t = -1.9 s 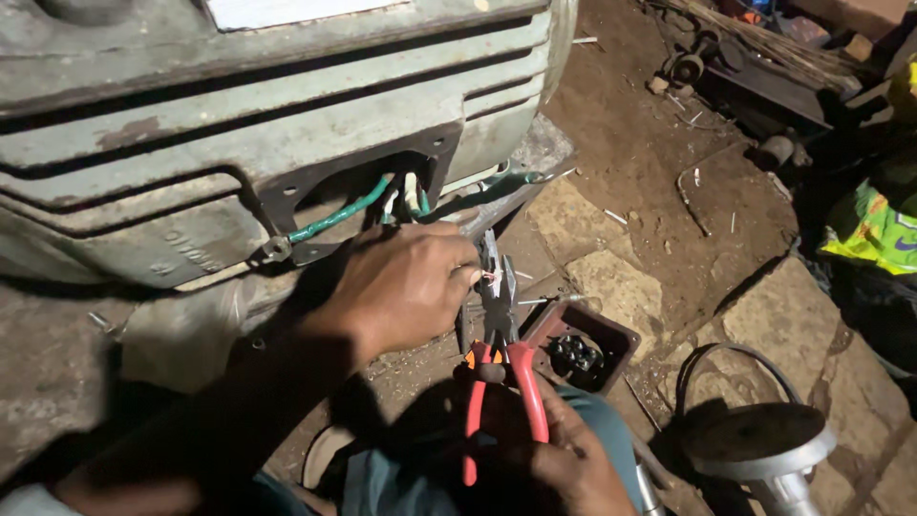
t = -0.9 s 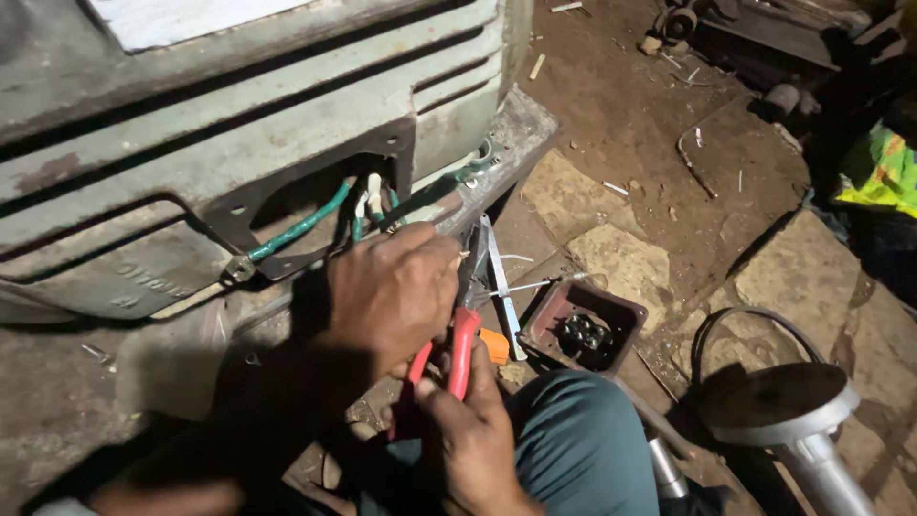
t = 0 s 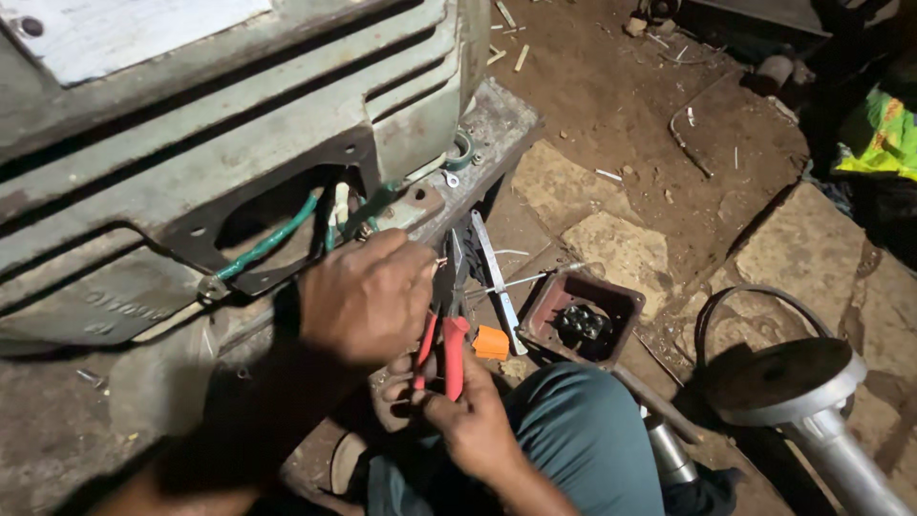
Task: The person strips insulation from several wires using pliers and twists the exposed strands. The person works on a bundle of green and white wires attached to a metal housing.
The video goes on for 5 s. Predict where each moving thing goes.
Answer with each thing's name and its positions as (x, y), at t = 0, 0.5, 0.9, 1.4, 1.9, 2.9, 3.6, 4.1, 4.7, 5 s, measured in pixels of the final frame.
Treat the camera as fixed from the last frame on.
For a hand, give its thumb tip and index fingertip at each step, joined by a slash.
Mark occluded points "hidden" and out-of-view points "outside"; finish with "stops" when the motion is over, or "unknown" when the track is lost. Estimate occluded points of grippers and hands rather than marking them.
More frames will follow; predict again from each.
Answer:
red-handled pliers: (449, 318) (446, 318) (445, 314) (501, 301) (529, 287) (552, 163) (509, 132) stops
metal ring terminal: (451, 178) (451, 178) (451, 178) (451, 178) (451, 178) (451, 178) (452, 227) (453, 265) (448, 267) (442, 265)
left hand: (424, 274)/(426, 261) (419, 274)/(426, 257) (413, 278)/(421, 266) (406, 278)/(415, 263) (403, 280)/(412, 270) (415, 276)/(418, 264) (422, 273)/(428, 248) (416, 279)/(417, 267) stops
right hand: (424, 403)/(425, 339) (413, 391)/(421, 328) (422, 355)/(420, 340) (496, 350)/(495, 339) (543, 372)/(522, 288) (579, 209)/(575, 178) (455, 190)/(456, 168) (466, 260)/(465, 257) (458, 269)/(457, 264) (454, 271)/(451, 262)

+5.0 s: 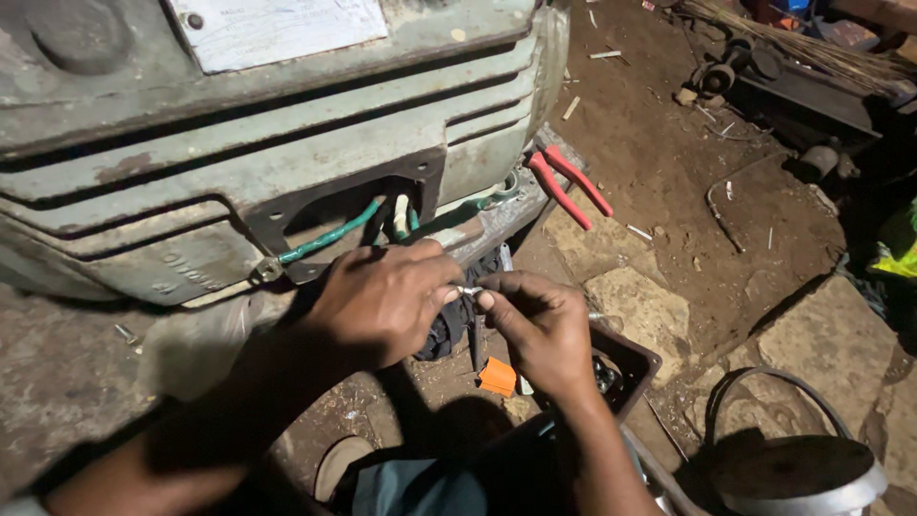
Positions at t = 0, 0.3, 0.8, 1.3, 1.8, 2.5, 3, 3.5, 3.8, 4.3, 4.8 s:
red-handled pliers: (560, 178) (560, 178) (560, 178) (560, 178) (560, 178) (560, 178) (560, 178) (560, 178) (560, 178) (612, 175) (505, 353)
metal ring terminal: (473, 291) (468, 293) (511, 277) (464, 289) (479, 290) (497, 283) (484, 283) (483, 284) (492, 285) stops
left hand: (446, 294)/(456, 283) (440, 297)/(459, 282) (434, 282)/(449, 255) (433, 292)/(450, 279) (448, 284)/(459, 272) (445, 277)/(467, 281) (448, 276)/(468, 277) (455, 283)/(471, 286) (454, 271)/(476, 268) (451, 292)/(492, 266) (451, 281)/(469, 275)
right hand: (483, 299)/(481, 289) (476, 297)/(473, 296) (510, 284)/(504, 271) (468, 296)/(476, 308) (486, 290)/(490, 309) (509, 285)/(505, 268) (495, 293)/(500, 280) (485, 302)/(495, 269) (536, 222)/(562, 194) (594, 224)/(605, 200) (490, 462)/(484, 367)

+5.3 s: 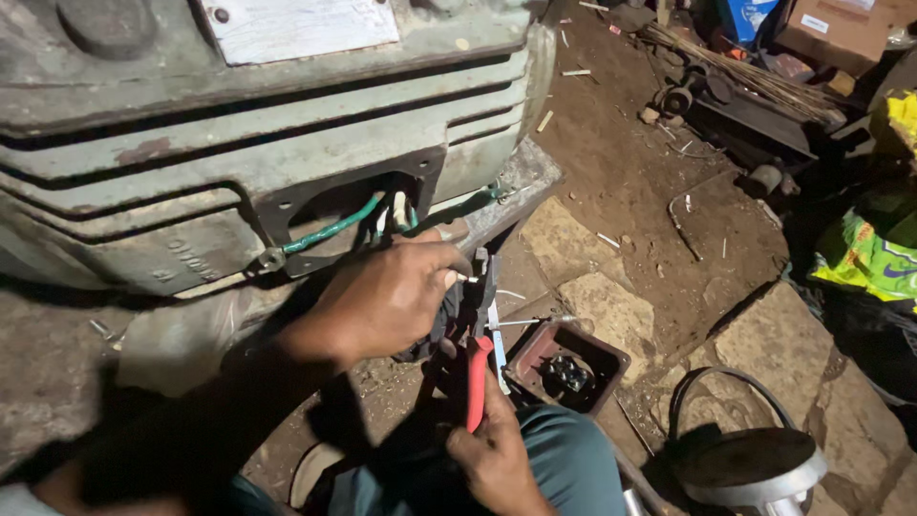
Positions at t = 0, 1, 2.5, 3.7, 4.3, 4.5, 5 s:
left hand: (431, 285)/(447, 285) (449, 278)/(454, 267) (461, 293)/(457, 274) (461, 292)/(448, 272) (463, 292)/(455, 268) (460, 291)/(446, 271) (458, 287)/(448, 270)
right hand: (454, 441)/(459, 348) (448, 441)/(467, 355) (446, 447)/(452, 353) (444, 432)/(457, 348) (449, 419)/(470, 336) (454, 416)/(471, 334) (459, 430)/(457, 364)

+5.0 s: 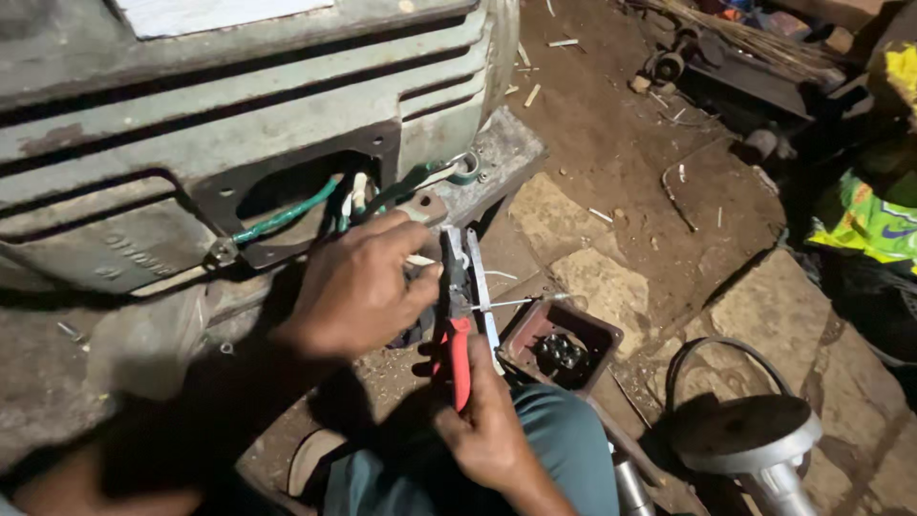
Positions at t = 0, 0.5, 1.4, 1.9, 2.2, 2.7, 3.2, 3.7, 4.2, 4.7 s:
red-handled pliers: (457, 318) (476, 331) (545, 309) (510, 284) (501, 279) (501, 271) (499, 267) (495, 261) (484, 257) (473, 265)
left hand: (433, 270)/(424, 253) (431, 278)/(428, 255) (430, 274)/(436, 252) (411, 277)/(428, 269) (428, 265)/(440, 256) (425, 277)/(426, 278) (429, 277)/(433, 273) (422, 282)/(426, 273) (423, 283)/(427, 269) (415, 280)/(426, 275)
right hand: (446, 414)/(442, 349) (452, 428)/(447, 339) (574, 364)/(556, 310) (538, 314)/(526, 282) (517, 298)/(517, 274) (509, 282)/(518, 273) (510, 274)/(512, 266) (503, 272)/(490, 245) (481, 269)/(482, 244) (462, 262)/(498, 213)

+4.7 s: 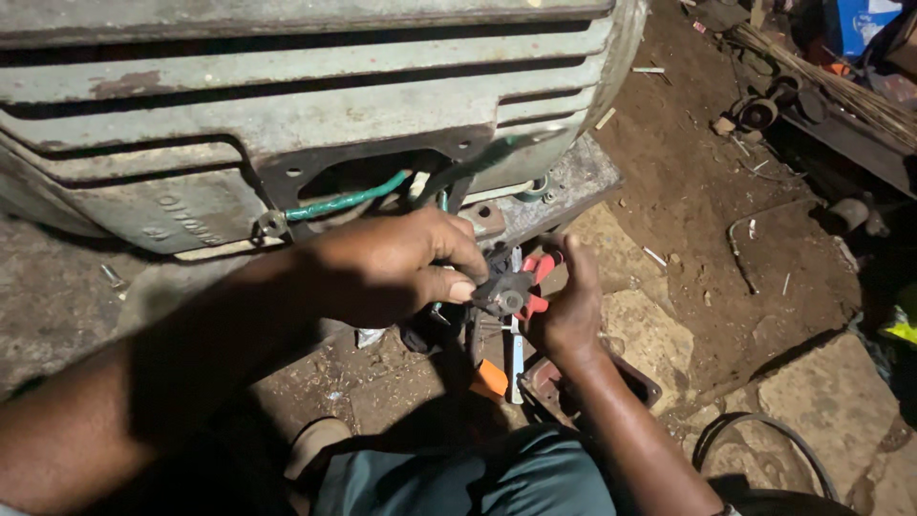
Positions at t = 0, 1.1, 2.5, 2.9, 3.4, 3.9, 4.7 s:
red-handled pliers: (521, 288) (546, 309) (592, 253) (593, 252) (593, 252) (588, 342) (510, 349)
metal ring terminal: (510, 301) (520, 282) (510, 291) (505, 293) (508, 291) (517, 292) (509, 288)
white wire with green sleeve: (461, 272) (483, 270) (481, 282) (475, 284) (479, 283) (484, 285) (488, 284)
left hand: (463, 298)/(474, 294) (495, 291)/(492, 276) (481, 298)/(488, 277) (480, 302)/(494, 278) (483, 297)/(495, 274) (489, 298)/(494, 283) (488, 294)/(489, 280)
right hand: (510, 282)/(561, 239) (557, 351)/(555, 302) (529, 302)/(521, 296) (522, 301)/(519, 300) (529, 303)/(523, 297) (552, 412)/(554, 367) (472, 458)/(491, 368)

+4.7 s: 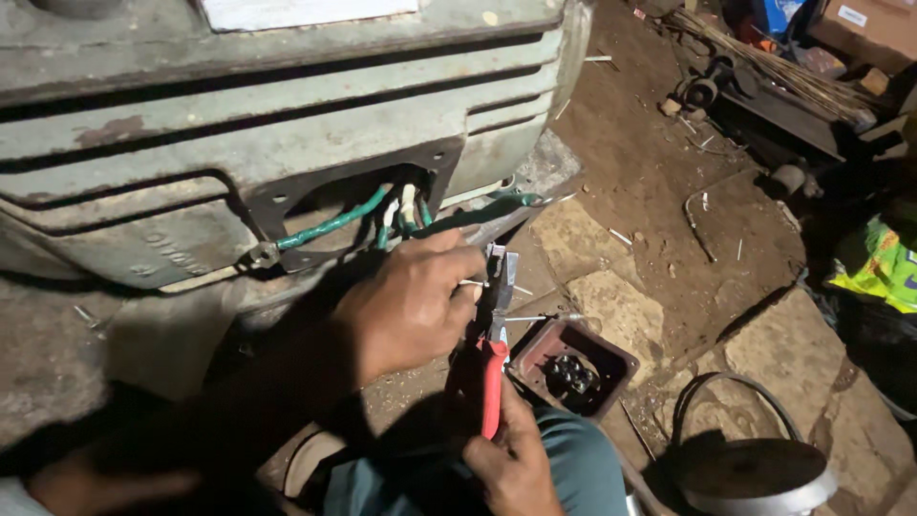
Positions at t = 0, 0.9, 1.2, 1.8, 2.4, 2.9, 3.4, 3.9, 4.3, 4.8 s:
red-handled pliers: (496, 341) (493, 338) (491, 335) (482, 335) (530, 348) (523, 335) (530, 374) (541, 370) (547, 361) (535, 371)
metal ring terminal: (490, 284) (502, 288) (502, 287) (495, 287) (489, 287) (481, 292) (473, 291) (480, 289) (486, 287) (493, 285)
white wire with green sleeve: (470, 282) (471, 285) (470, 285) (465, 283) (462, 284) (428, 266) (446, 285) hidden hidden hidden
left hand: (471, 291)/(471, 278) (459, 291)/(473, 282) (457, 290)/(469, 282) (455, 290)/(467, 268) (455, 300)/(460, 278) (443, 341)/(439, 298) (422, 300)/(437, 284) (443, 290)/(454, 285) (443, 298)/(450, 292) (446, 293)/(447, 291)
right hand: (471, 450)/(479, 362) (467, 416)/(479, 349) (471, 416)/(469, 367) (465, 411)/(471, 346) (501, 433)/(498, 364) (499, 419)/(492, 363) (561, 499)/(520, 398) (610, 446)/(559, 393) (636, 473)/(562, 383) (590, 419)/(526, 373)

